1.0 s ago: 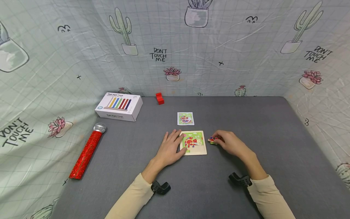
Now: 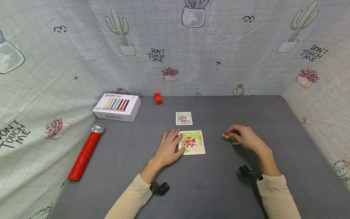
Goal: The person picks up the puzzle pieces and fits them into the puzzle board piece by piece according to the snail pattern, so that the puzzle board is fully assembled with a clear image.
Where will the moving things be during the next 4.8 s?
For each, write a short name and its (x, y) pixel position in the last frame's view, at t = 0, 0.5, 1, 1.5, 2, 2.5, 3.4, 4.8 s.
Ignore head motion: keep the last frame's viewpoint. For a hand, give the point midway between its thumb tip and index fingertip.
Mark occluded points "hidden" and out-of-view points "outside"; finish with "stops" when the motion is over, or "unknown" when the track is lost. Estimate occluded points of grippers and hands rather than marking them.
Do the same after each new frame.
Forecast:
purple and red puzzle piece: (227, 136) (224, 136) (206, 141) (196, 145) (192, 146) stops
right hand: (228, 135) (226, 136) (209, 141) (198, 146) (193, 148) (192, 149) (197, 145) (228, 138)

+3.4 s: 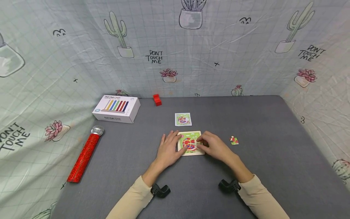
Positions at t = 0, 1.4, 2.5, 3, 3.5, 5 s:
right hand: (196, 145) (226, 139) (237, 143) (233, 141) (234, 142) (232, 140)

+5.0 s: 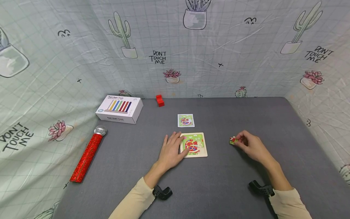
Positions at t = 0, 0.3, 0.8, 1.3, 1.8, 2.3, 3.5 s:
red and green puzzle piece: (234, 141) (232, 138) (222, 135) (210, 137) (201, 144) (201, 149) (201, 150)
right hand: (236, 142) (234, 140) (224, 137) (211, 139) (202, 146) (202, 150) (200, 152)

